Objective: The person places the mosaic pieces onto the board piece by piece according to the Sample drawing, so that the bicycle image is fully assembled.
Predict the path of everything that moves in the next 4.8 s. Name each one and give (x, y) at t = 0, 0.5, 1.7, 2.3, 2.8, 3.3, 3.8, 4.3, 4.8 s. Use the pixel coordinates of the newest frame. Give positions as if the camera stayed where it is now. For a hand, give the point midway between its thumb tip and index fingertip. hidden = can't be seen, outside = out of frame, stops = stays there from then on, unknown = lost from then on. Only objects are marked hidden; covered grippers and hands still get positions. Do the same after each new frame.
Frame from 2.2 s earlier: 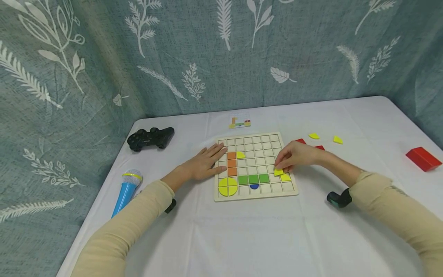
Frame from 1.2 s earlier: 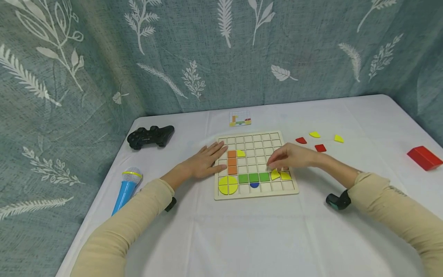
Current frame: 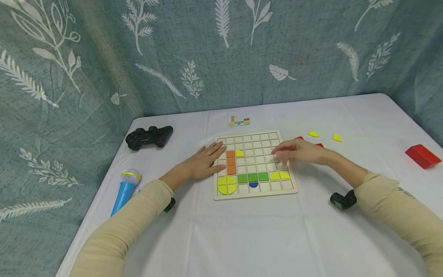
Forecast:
yellow quarter-circle mosaic piece: (337, 138) hidden (336, 136) (335, 139) (321, 150) (308, 165) (297, 178) (289, 182) (288, 184)
right hand: (265, 154) (301, 130) (319, 134) (318, 136) (306, 147) (295, 161) (286, 175) (278, 180) (277, 179)

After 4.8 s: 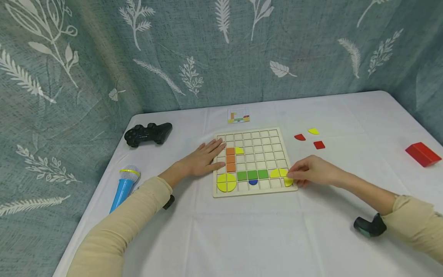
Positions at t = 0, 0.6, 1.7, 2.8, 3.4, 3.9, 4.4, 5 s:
yellow quarter-circle mosaic piece: (314, 132) (314, 132) (314, 132) (314, 129) (304, 143) (296, 165) (285, 177) (277, 181)
right hand: (277, 176) (277, 174) (312, 123) (299, 130) (294, 144) (285, 164) (274, 175) (266, 179)

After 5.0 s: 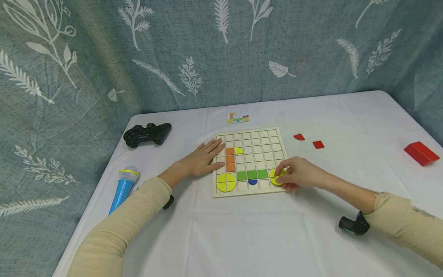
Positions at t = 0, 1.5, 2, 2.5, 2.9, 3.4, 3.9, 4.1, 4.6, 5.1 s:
red quarter-circle mosaic piece: (299, 137) (299, 137) (299, 137) (299, 137) (298, 137) (300, 136) (298, 134) (297, 134) (284, 145) (275, 156)
right hand: (266, 179) (281, 161) (297, 133) (292, 129) (286, 134) (286, 135) (285, 132) (283, 133) (274, 142) (266, 153)

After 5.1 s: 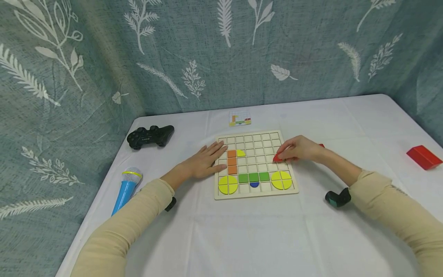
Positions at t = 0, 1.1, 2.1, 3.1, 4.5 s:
red quarter-circle mosaic piece: (278, 158) (273, 166) stops
right hand: (268, 155) (261, 158) (266, 152) (302, 136) (304, 146)

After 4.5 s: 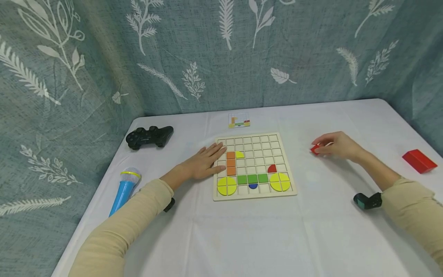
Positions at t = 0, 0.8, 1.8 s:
red square mosaic piece: (316, 148) (289, 164) hidden
right hand: (302, 148) (279, 160) unknown

